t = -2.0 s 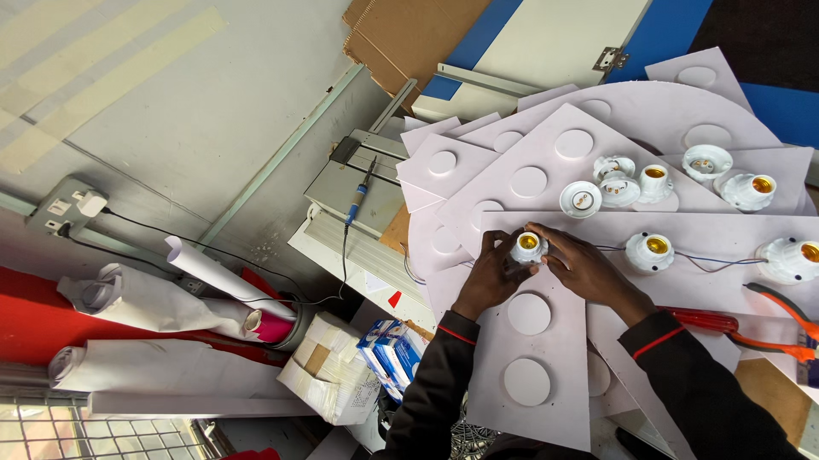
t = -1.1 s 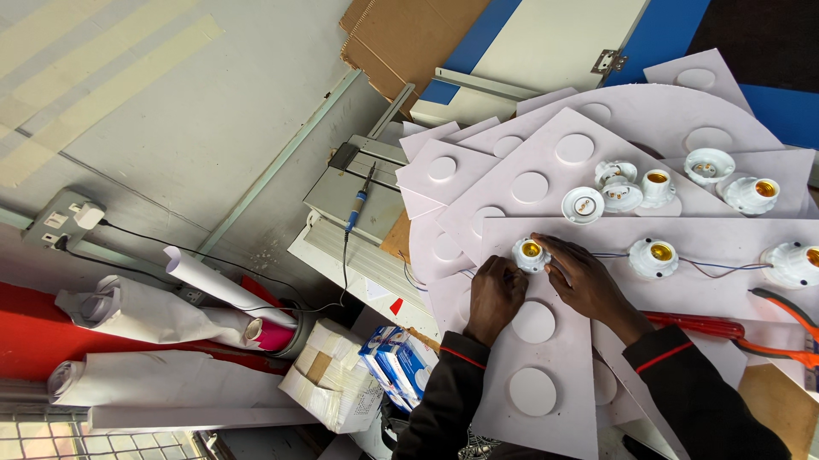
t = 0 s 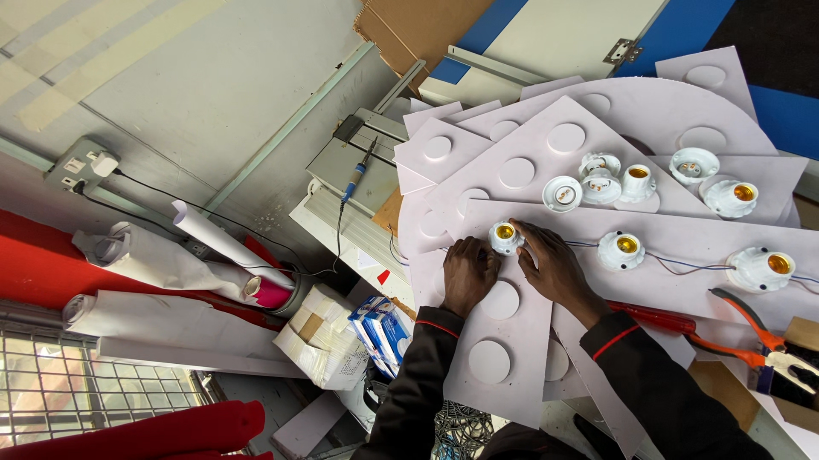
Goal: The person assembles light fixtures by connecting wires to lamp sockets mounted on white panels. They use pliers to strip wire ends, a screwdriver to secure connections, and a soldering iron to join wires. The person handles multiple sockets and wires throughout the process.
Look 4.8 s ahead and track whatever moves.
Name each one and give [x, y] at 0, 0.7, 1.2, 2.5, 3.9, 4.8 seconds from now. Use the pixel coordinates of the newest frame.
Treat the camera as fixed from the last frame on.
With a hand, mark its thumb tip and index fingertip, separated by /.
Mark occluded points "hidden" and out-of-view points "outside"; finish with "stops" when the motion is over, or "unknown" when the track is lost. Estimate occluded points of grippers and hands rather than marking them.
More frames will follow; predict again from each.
white lamp socket: [505, 236] [509, 235] [521, 242] [549, 267] [528, 248] [530, 253]
thin blue and brown wires: [578, 244] [578, 244] [588, 245] [480, 235] [462, 240] [557, 238]
left hand: [490, 258]/[488, 254] [495, 258]/[491, 255] [498, 253]/[496, 249] [530, 261]/[536, 262] [517, 262]/[521, 241] [515, 245]/[520, 244]
right hand: [522, 249]/[510, 223] [510, 254]/[502, 221] [526, 254]/[531, 249] [552, 263]/[554, 266] [534, 247]/[531, 245] [576, 250]/[572, 225]

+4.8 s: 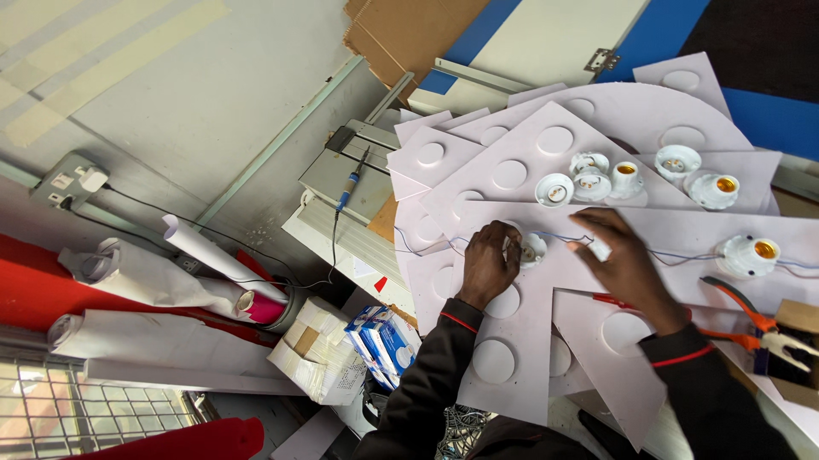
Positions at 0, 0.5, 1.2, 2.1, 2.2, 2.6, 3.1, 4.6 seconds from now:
orange-handled pliers: [759, 331] [747, 318] [757, 302] [566, 282] [565, 282] [578, 239] [566, 274] [547, 246]
thin blue and brown wires: [553, 235] [565, 237] [552, 244] [545, 231] [545, 231] [541, 227] [528, 241] [531, 233]
left hand: [513, 243]/[518, 241] [523, 242]/[528, 240] [516, 254]/[519, 255] [517, 238]/[517, 238] [518, 238]/[518, 238] [519, 235]/[524, 233] [528, 241]/[529, 238] [530, 236]/[527, 234]
right hand: [573, 244]/[568, 219] [732, 306]/[735, 286] [753, 277]/[781, 215] [590, 299]/[559, 295] [591, 294]/[556, 289] [584, 240]/[564, 225] [560, 297]/[555, 284] [542, 266]/[539, 231]

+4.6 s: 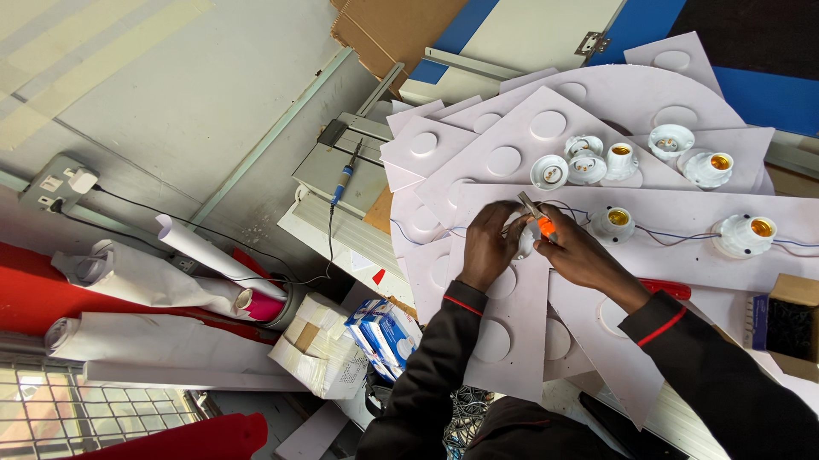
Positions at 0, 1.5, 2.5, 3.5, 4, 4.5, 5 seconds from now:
white lamp socket: [523, 238] [520, 214] [520, 214] [531, 247] [526, 237] [526, 248] [523, 246]
orange-handled pliers: [544, 224] [547, 253] [552, 247] [558, 237] [572, 237] [564, 239] [564, 239]
thin blue and brown wires: [527, 212] [538, 222] [529, 217] [537, 227] [537, 213] [545, 217] [538, 218]
left hand: [527, 215]/[524, 213] [514, 233]/[505, 233] [507, 230]/[498, 232] [537, 259]/[536, 232] [516, 223]/[519, 218] [528, 219]/[529, 211] [510, 227]/[523, 219]
right hand: [540, 246]/[536, 211] [548, 274]/[536, 264] [541, 265]/[531, 251] [551, 257]/[544, 232] [585, 254]/[570, 233] [571, 255]/[563, 237] [567, 258]/[554, 237]

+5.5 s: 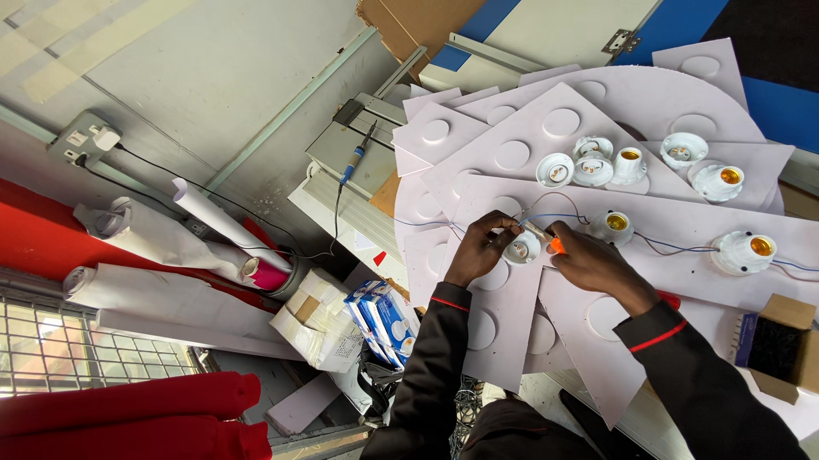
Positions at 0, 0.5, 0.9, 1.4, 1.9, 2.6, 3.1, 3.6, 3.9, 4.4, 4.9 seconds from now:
white lamp socket: [521, 247] [517, 256] [518, 253] [525, 252] [515, 253] [483, 248] [505, 249] [515, 241] [522, 235] [534, 226] [507, 222]
orange-handled pliers: [553, 243] [537, 234] [535, 237] [539, 238] [526, 240] [502, 228] [520, 228] [534, 211] [542, 209] [562, 223] [565, 267]
thin blue and brown wires: [536, 215] [536, 209] [538, 208] [543, 209] [537, 212] [522, 215] [531, 205] [543, 191] [529, 191] [534, 191] [532, 198]
left hand: [516, 229]/[522, 230] [520, 230]/[525, 230] [519, 228]/[522, 230] [524, 229]/[523, 236] [516, 229]/[515, 237] [487, 226]/[491, 221] [504, 227]/[510, 225] [520, 197]/[522, 209] [519, 193]/[522, 202] [532, 206]/[534, 210] [504, 203]/[508, 206]
right hand: [557, 259]/[549, 239] [538, 246]/[540, 233] [534, 252]/[536, 235] [542, 257]/[539, 230] [521, 256]/[525, 235] [490, 245]/[492, 242] [515, 253]/[511, 240] [527, 213]/[524, 217] [534, 223]/[532, 212] [560, 240]/[555, 209] [566, 276]/[563, 240]

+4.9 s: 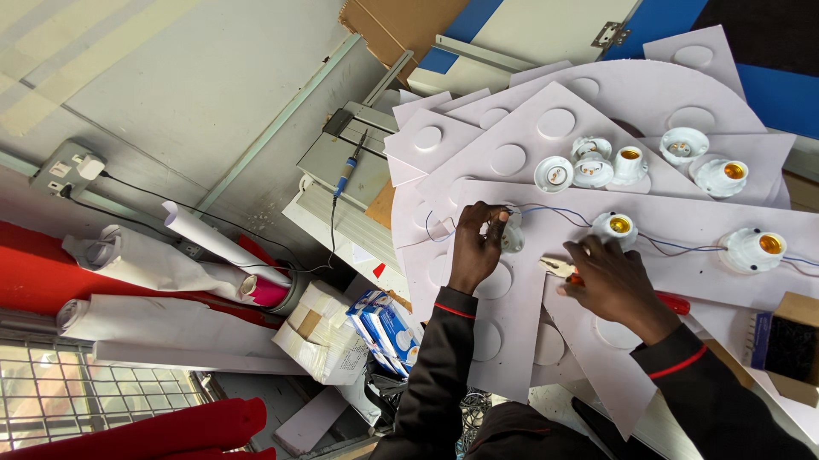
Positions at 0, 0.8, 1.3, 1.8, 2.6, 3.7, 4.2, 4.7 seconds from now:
white lamp socket: [508, 233] [525, 243] [540, 246] [539, 242] [545, 243] [544, 245] [548, 261] [544, 259]
thin blue and brown wires: [532, 207] [532, 221] [539, 219] [540, 220] [543, 219] [542, 224] [547, 233] [541, 229]
left hand: [504, 214]/[508, 216] [527, 232]/[529, 228] [533, 232]/[538, 233] [531, 229]/[533, 228] [536, 226]/[541, 224] [540, 228]/[532, 226] [542, 241]/[542, 234] [537, 236]/[533, 225]
right hand: [572, 283]/[567, 246] [543, 223]/[543, 226] [550, 225]/[550, 229] [549, 231]/[546, 230] [545, 226]/[546, 220] [544, 230]/[543, 221] [552, 245]/[549, 238] [549, 239]/[546, 242]

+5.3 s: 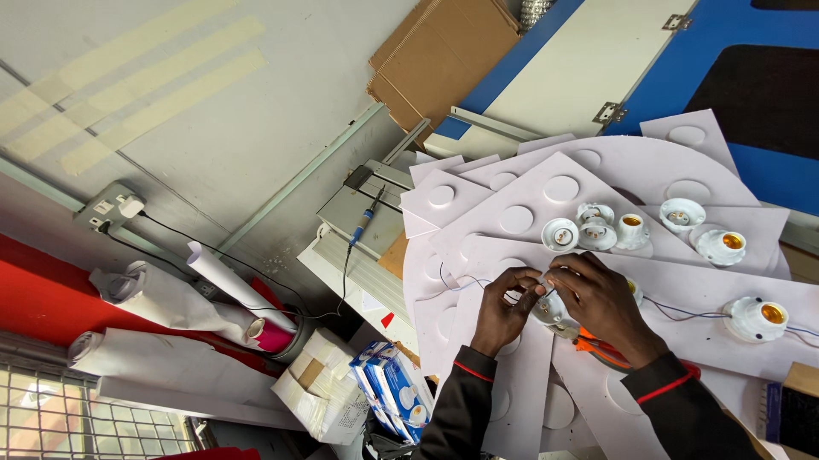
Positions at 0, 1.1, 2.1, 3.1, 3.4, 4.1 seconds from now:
left hand: [545, 287]/[541, 275] [542, 278]/[543, 277] [536, 284]/[541, 283] [552, 282]/[557, 281] [553, 281]/[558, 279] [550, 280]/[551, 280]

